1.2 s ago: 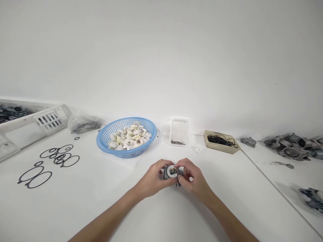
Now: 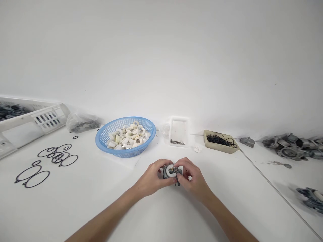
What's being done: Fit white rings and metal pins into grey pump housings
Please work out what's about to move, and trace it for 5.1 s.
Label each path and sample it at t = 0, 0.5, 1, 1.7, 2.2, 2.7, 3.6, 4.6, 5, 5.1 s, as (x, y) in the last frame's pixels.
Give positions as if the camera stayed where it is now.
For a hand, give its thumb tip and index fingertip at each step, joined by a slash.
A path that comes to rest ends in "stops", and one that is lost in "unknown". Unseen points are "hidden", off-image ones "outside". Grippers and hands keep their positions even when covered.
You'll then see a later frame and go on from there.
left hand: (176, 180)/(175, 167) (176, 181)/(175, 168) (176, 181)/(174, 167) (174, 183)/(174, 169) (173, 188)/(174, 171) stops
right hand: (179, 176)/(174, 170) (180, 176)/(174, 170) (179, 176)/(174, 170) (180, 176)/(174, 171) (183, 183)/(174, 170) (184, 184)/(174, 173) (183, 181)/(173, 172) stops

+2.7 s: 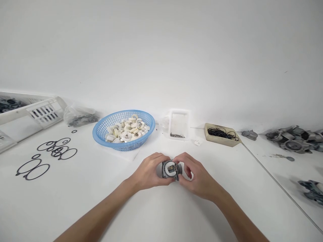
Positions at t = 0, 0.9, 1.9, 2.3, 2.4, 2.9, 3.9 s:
left hand: (171, 179)/(173, 165) (173, 179)/(173, 164) (172, 179)/(173, 165) (172, 179)/(173, 165) (172, 179)/(173, 165) (172, 178)/(173, 165) (163, 154)/(167, 150)
right hand: (183, 176)/(173, 165) (182, 174)/(172, 165) (181, 174)/(172, 165) (181, 173)/(172, 165) (181, 174)/(172, 165) (181, 174)/(171, 165) (171, 181)/(168, 158)

